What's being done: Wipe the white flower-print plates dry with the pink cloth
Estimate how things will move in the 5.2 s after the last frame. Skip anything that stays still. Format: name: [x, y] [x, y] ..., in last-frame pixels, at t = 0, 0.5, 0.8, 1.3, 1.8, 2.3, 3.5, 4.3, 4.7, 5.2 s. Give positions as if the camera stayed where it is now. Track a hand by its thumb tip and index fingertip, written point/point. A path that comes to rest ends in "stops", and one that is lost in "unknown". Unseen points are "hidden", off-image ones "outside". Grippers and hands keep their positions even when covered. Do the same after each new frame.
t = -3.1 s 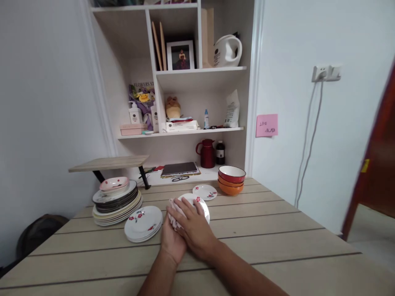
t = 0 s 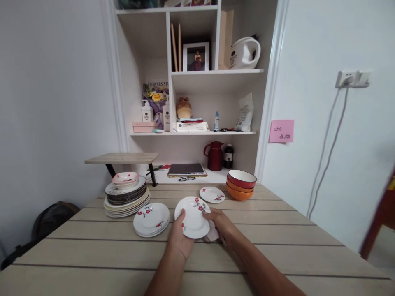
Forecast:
white flower-print plate: [193, 217] [210, 199] [215, 196] [213, 193] stops
white flower-print plate: [151, 218] [151, 218] [151, 218] [151, 218] [151, 218] [151, 218] [156, 221] [195, 218] [214, 198] [200, 204]
pink cloth: [211, 234] [218, 219] [219, 213] [220, 212] [219, 217] [208, 230] [206, 234] [215, 240] [223, 220] [216, 230]
left hand: [188, 209]/[194, 208] [184, 208]/[185, 203] [186, 209]/[188, 205] [185, 213]/[187, 209] [189, 215]/[190, 211] [168, 232]/[166, 213] [160, 239]/[157, 232] [196, 230]/[205, 227] [190, 230]/[192, 228] [188, 199]/[199, 195]
right hand: [201, 215]/[199, 214] [217, 204]/[215, 206] [221, 200]/[219, 202] [220, 198]/[219, 202] [218, 203]/[217, 202] [204, 215]/[203, 212] [201, 220]/[199, 218] [202, 215]/[197, 214] [221, 204]/[216, 203] [210, 205]/[205, 199]

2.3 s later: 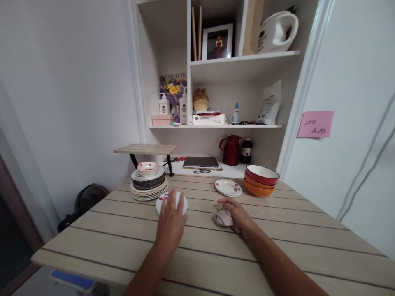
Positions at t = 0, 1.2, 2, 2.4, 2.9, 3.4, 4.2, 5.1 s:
white flower-print plate: [172, 203] [176, 206] [212, 206] [231, 190] [217, 195] [203, 202] [219, 215] [214, 207]
pink cloth: [225, 219] [222, 222] [232, 228] [239, 211] [233, 219] [236, 194] [214, 199] [218, 199]
left hand: [188, 216]/[186, 199] [180, 221]/[178, 215] [214, 217]/[223, 215] [207, 217]/[209, 215] [206, 189]/[216, 186] [204, 201]/[202, 194] [214, 202]/[220, 197] [207, 198]/[214, 193]
right hand: [221, 205]/[219, 202] [218, 209]/[216, 207] [219, 204]/[214, 203] [238, 196]/[233, 195] [228, 196]/[222, 190] [236, 189]/[241, 182] [220, 205]/[212, 195] [220, 204]/[216, 195]

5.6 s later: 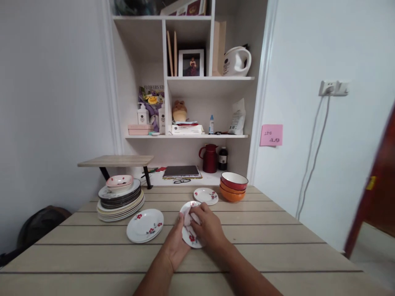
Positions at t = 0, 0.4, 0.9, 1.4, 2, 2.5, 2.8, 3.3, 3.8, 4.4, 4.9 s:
white flower-print plate: [194, 224] [185, 217] [199, 229] [193, 227] [185, 219] [195, 228] [180, 218] [197, 231] [179, 218] [192, 226] [184, 222]
pink cloth: [192, 218] [192, 215] [197, 208] [188, 222] [196, 213] [190, 219] [184, 229] [194, 211] [192, 218] [187, 223] [187, 218]
left hand: [185, 213]/[196, 209] [177, 211]/[183, 204] [188, 214]/[200, 212] [176, 212]/[196, 208] [179, 211]/[187, 205] [183, 213]/[197, 211] [168, 211]/[179, 206] [188, 215]/[198, 212] [165, 211]/[179, 203] [181, 212]/[193, 210] [178, 213]/[182, 209]
right hand: [194, 221]/[190, 214] [198, 223]/[193, 216] [199, 213]/[197, 205] [193, 227]/[184, 218] [200, 218]/[196, 209] [193, 226]/[187, 217] [191, 235]/[183, 228] [197, 220]/[193, 208] [194, 222]/[192, 217] [188, 230]/[185, 224] [194, 224]/[189, 204]

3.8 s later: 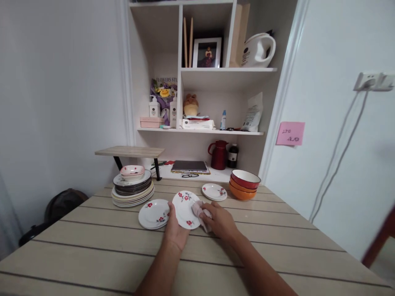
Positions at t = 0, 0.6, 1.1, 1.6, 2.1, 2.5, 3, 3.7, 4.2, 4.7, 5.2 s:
white flower-print plate: [187, 210] [200, 219] [192, 214] [191, 213] [194, 210] [194, 215] [190, 212] [194, 213] [204, 220] [205, 220] [195, 213]
pink cloth: [200, 211] [195, 215] [196, 211] [195, 213] [191, 225] [195, 220] [192, 218] [205, 206] [205, 207] [199, 215] [202, 217]
left hand: [174, 202]/[187, 195] [190, 204]/[201, 204] [187, 205]/[190, 201] [187, 205]/[193, 203] [189, 205]/[194, 205] [190, 207]/[195, 205] [186, 205]/[191, 202] [188, 203]/[194, 199] [194, 206]/[204, 204] [191, 204]/[204, 204] [183, 203]/[199, 199]
right hand: [203, 215]/[200, 210] [196, 223]/[193, 217] [202, 217]/[198, 197] [207, 218]/[196, 206] [196, 229]/[187, 208] [202, 221]/[197, 214] [191, 233]/[184, 210] [207, 214]/[199, 209] [208, 213]/[200, 206] [206, 225]/[197, 217] [210, 225]/[202, 217]

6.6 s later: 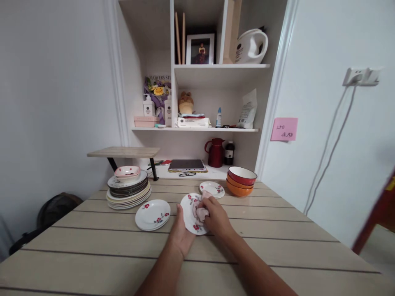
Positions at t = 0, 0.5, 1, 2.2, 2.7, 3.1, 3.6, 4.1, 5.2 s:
white flower-print plate: [195, 214] [205, 224] [193, 213] [192, 213] [195, 212] [193, 213] [193, 213] [197, 214] [198, 214]
pink cloth: [202, 210] [199, 208] [194, 222] [200, 205] [214, 197] [192, 209] [190, 206] [197, 205] [199, 206]
left hand: [182, 204]/[196, 198] [189, 206]/[207, 206] [180, 203]/[194, 200] [185, 205]/[192, 201] [186, 204]/[193, 202] [188, 204]/[191, 198] [192, 209]/[190, 200] [192, 206]/[186, 199] [204, 215]/[206, 206]
right hand: [208, 219]/[200, 210] [206, 218]/[196, 210] [201, 226]/[191, 218] [202, 215]/[197, 208] [214, 199]/[215, 196] [199, 226]/[188, 208] [208, 198]/[198, 201] [200, 203]/[192, 202] [207, 198]/[200, 200]

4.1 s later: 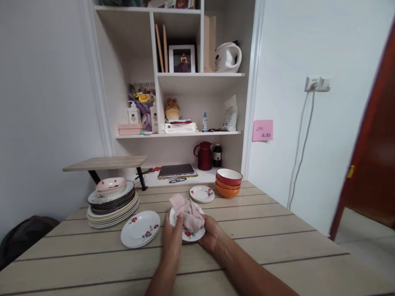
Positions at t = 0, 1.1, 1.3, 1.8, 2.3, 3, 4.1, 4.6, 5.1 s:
white flower-print plate: [188, 223] [189, 223] [196, 217] [191, 222] [188, 227] [189, 224] [188, 223] [190, 221] [192, 219]
pink cloth: [188, 213] [189, 215] [188, 223] [184, 215] [186, 217] [185, 217] [191, 219] [191, 218] [190, 214]
left hand: [182, 215]/[176, 208] [194, 224]/[196, 213] [192, 227]/[194, 221] [186, 221]/[188, 211] [189, 222]/[192, 210] [189, 225]/[191, 210] [191, 229]/[201, 212] [191, 227]/[198, 216] [189, 228]/[196, 217]
right hand: [191, 211]/[183, 211] [197, 204]/[190, 207] [205, 202]/[195, 204] [198, 205]/[188, 208] [195, 208]/[186, 211] [196, 206]/[187, 209] [197, 205]/[189, 211] [199, 203]/[188, 209] [202, 202]/[190, 207]

